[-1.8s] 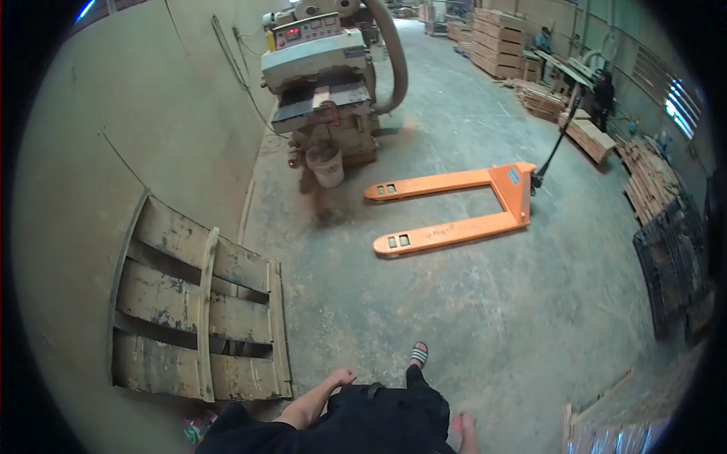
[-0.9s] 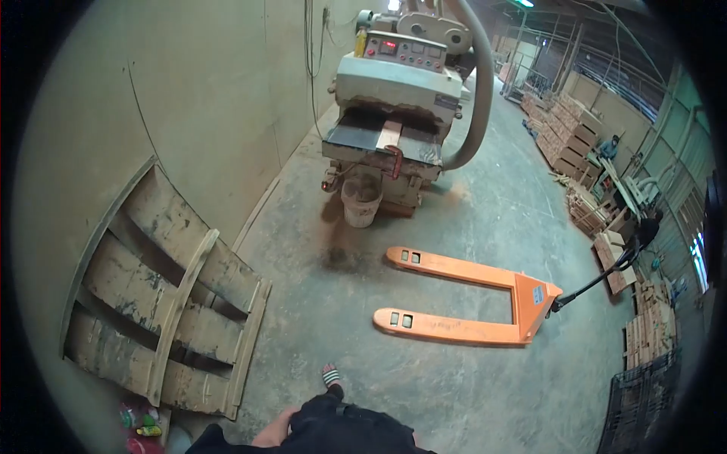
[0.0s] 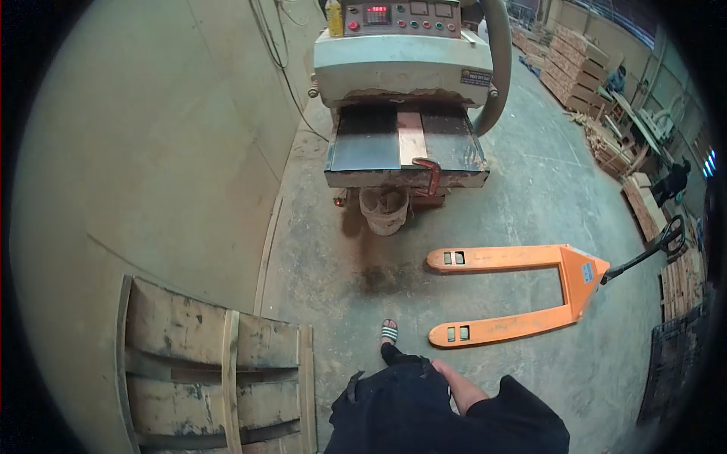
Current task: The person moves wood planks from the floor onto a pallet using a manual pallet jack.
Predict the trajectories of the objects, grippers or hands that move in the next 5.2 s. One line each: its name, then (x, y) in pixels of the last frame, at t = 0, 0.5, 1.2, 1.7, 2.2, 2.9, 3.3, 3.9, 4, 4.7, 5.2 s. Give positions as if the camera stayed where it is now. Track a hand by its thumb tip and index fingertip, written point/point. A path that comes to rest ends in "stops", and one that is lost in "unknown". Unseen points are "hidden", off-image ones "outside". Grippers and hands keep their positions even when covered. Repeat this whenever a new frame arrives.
left hand: (347, 412)/(347, 417) (322, 355)/(320, 358) (325, 226)/(324, 233) (355, 259)/(352, 263) (351, 279)/(349, 281) (334, 286)/(332, 289) (334, 339)/(346, 338) (278, 383)/(316, 385) (274, 382)/(312, 387) (270, 383)/(307, 392) (303, 363)/(315, 365)
right hand: (419, 366)/(425, 367) (421, 292)/(419, 298) (374, 325)/(373, 331) (359, 347)/(354, 350) (409, 444)/(432, 412) unknown

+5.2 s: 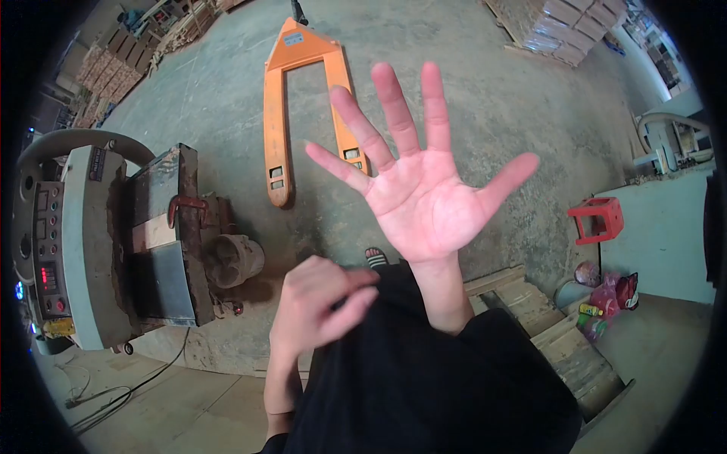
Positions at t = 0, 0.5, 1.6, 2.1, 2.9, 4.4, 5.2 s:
left hand: (373, 296)/(370, 279) (280, 240)/(260, 200) (347, 366)/(351, 373) (330, 326)/(330, 326) (333, 392)/(307, 345) (330, 371)/(326, 329) (328, 378)/(322, 327)
right hand: (538, 159)/(425, 62) (467, 151)/(340, 89) (435, 273)/(444, 278) (361, 209)/(366, 218) (401, 300)/(374, 294) (397, 335)/(350, 314) (401, 335)/(348, 313)

